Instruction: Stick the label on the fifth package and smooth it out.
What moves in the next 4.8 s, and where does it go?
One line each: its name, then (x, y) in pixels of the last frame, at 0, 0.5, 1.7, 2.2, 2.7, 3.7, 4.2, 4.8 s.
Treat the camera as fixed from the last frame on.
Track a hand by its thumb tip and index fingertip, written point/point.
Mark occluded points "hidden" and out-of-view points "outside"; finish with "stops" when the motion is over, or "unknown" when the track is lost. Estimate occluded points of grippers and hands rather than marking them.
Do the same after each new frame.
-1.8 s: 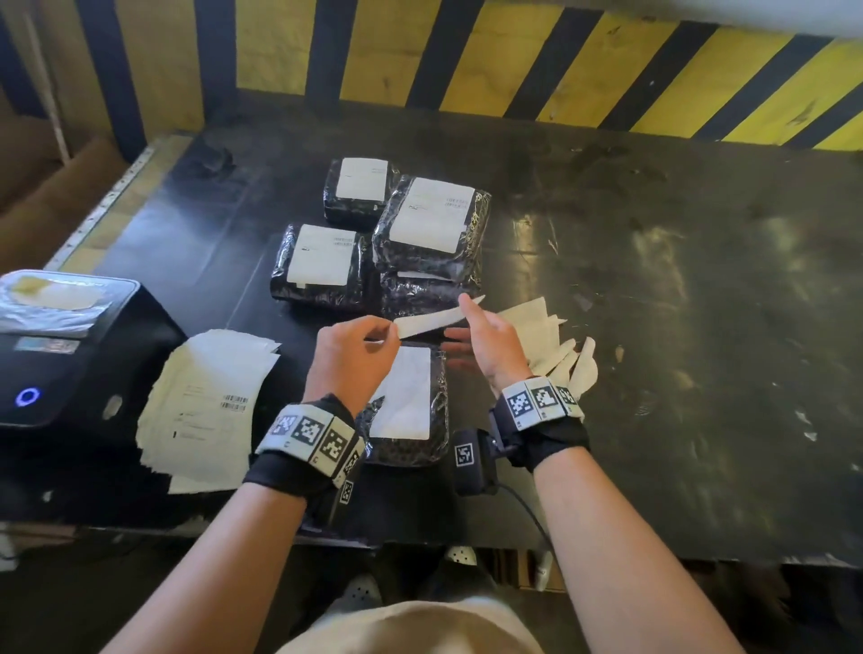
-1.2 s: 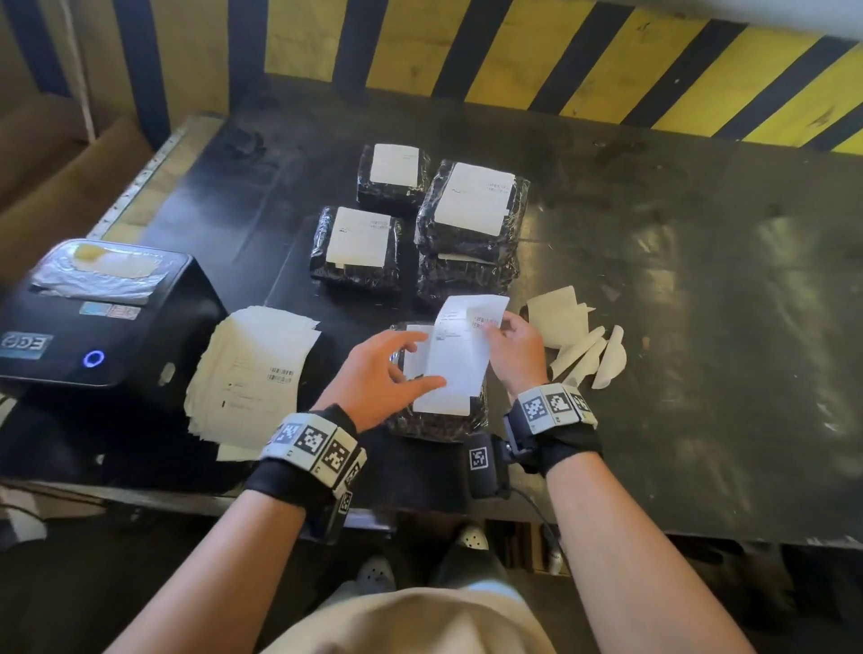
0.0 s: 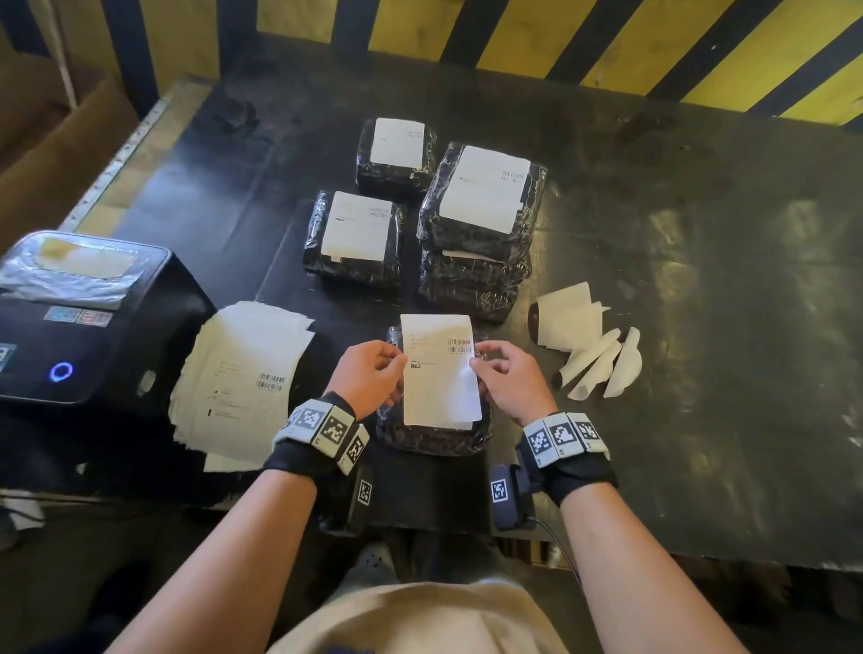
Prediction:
left hand: (405, 354)/(403, 357) (407, 356)/(404, 362) (407, 358)/(404, 372) (408, 359)/(401, 373) (421, 338)/(382, 342) (420, 323)/(382, 330) (420, 325)/(385, 336) (414, 348)/(392, 354)
right hand: (474, 356)/(474, 347) (473, 368)/(474, 360) (468, 369)/(470, 360) (464, 372)/(475, 366) (444, 343)/(466, 324) (463, 326)/(468, 330) (463, 329)/(472, 328) (463, 347)/(486, 331)

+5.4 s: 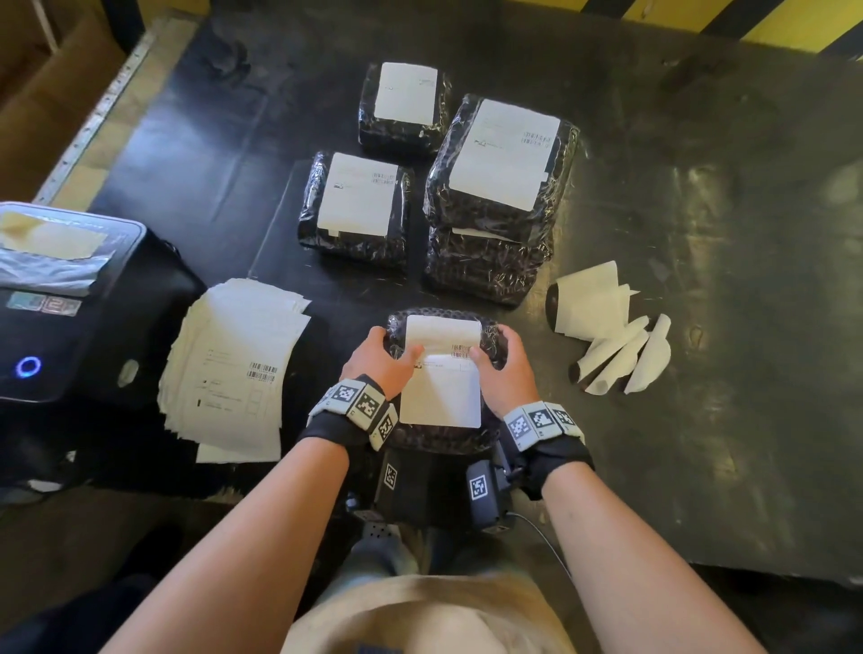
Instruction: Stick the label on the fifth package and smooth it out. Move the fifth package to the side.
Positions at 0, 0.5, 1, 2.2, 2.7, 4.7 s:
left hand: (417, 344)/(394, 343) (425, 362)/(396, 344) (424, 376)/(398, 346) (421, 412)/(389, 361) (432, 421)/(392, 367) unknown
right hand: (476, 346)/(499, 324) (460, 364)/(491, 339) (452, 376)/(494, 346) (453, 412)/(501, 383) (454, 422)/(502, 392) unknown

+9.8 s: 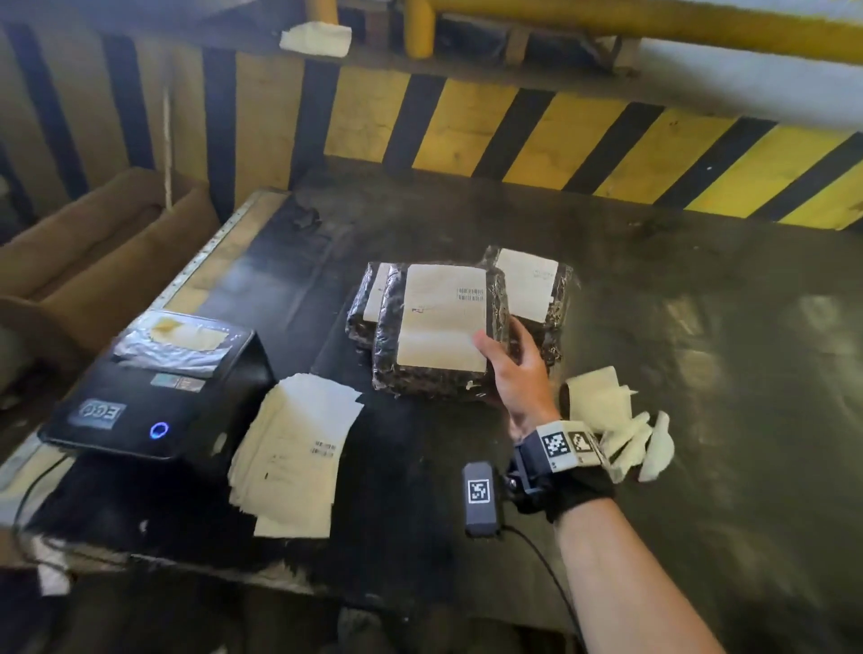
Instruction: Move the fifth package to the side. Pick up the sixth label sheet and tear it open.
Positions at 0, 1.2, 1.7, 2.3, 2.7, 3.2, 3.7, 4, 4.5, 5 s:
white shipping label: (302, 449) (302, 449) (302, 449) (302, 449) (333, 452) (330, 456) (328, 451) (339, 418) (414, 372) (473, 407)

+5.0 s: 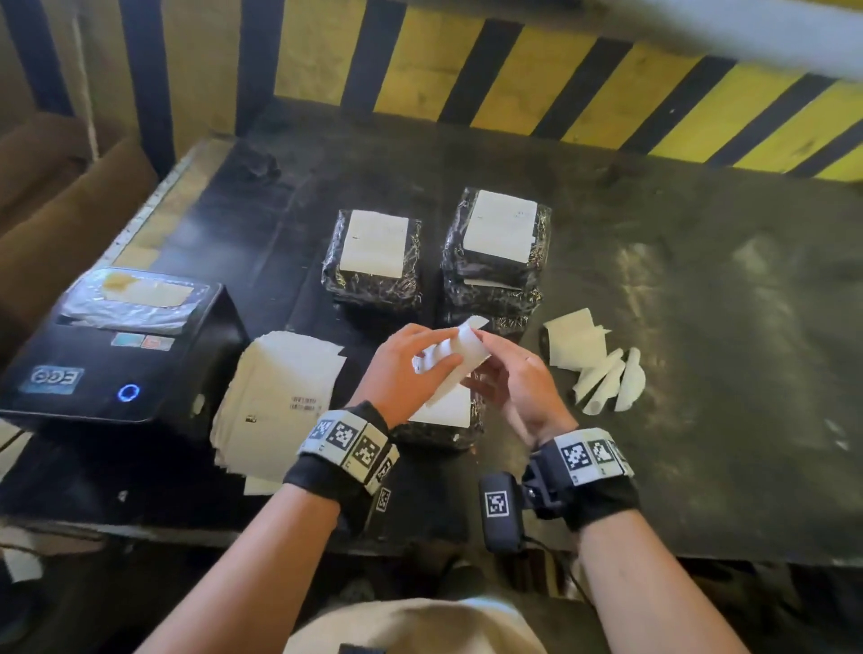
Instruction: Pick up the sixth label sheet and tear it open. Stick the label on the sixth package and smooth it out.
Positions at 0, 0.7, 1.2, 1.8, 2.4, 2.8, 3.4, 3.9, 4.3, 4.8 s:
white shipping label: (456, 353) (480, 334) (481, 332) (468, 375) (478, 332) (487, 332) (503, 318) (481, 303) (489, 307) (484, 320)
label backing paper: hidden hidden hidden hidden hidden (502, 355) (576, 353) (598, 380) (584, 370) (584, 370)
left hand: (458, 355)/(457, 328) (476, 336)/(475, 321) (472, 338)/(471, 324) (464, 329)/(463, 328) (436, 307)/(439, 312) (438, 302)/(440, 319) (464, 283)/(462, 292) (472, 285)/(470, 293) (469, 294)/(467, 302) (476, 330)/(471, 332)
right hand: (485, 335)/(460, 334) (494, 333)/(477, 332) (487, 334)/(467, 329) (480, 334)/(464, 335) (499, 334)/(496, 338) (536, 348)/(536, 340) (626, 365)/(618, 356) (621, 359)/(615, 354) (583, 329)/(576, 331) (500, 299)/(488, 315)

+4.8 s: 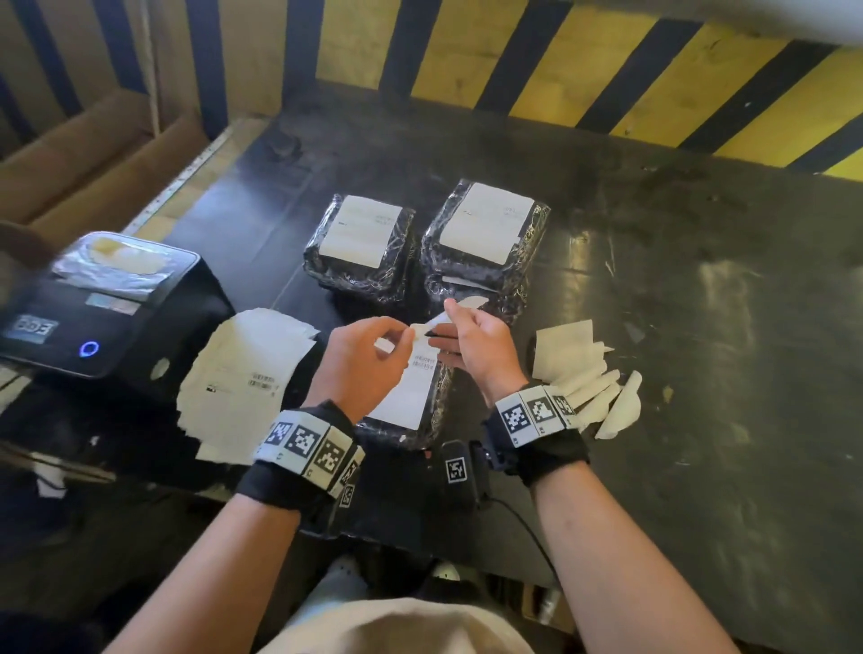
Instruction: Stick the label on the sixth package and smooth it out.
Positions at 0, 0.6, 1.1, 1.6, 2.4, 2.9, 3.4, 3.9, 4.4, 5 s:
white shipping label: (438, 321) (390, 356) (396, 365) (400, 369) (394, 374) stops
left hand: (409, 331)/(409, 333) (348, 343)/(351, 341) (367, 347)/(365, 352) (373, 352)/(369, 357) (368, 354)/(363, 361) (371, 352)/(365, 359) (371, 354)/(365, 360) (374, 356)/(364, 365) (381, 367)/(357, 361) (382, 366)/(355, 335)
right hand: (449, 301)/(439, 316) (421, 342)/(416, 339) (423, 358)/(420, 364) (432, 360)/(426, 365) (428, 359)/(426, 371) (431, 361)/(427, 371) (433, 363)/(428, 373) (431, 367)/(432, 379) (418, 371)/(454, 380) (414, 362)/(465, 348)

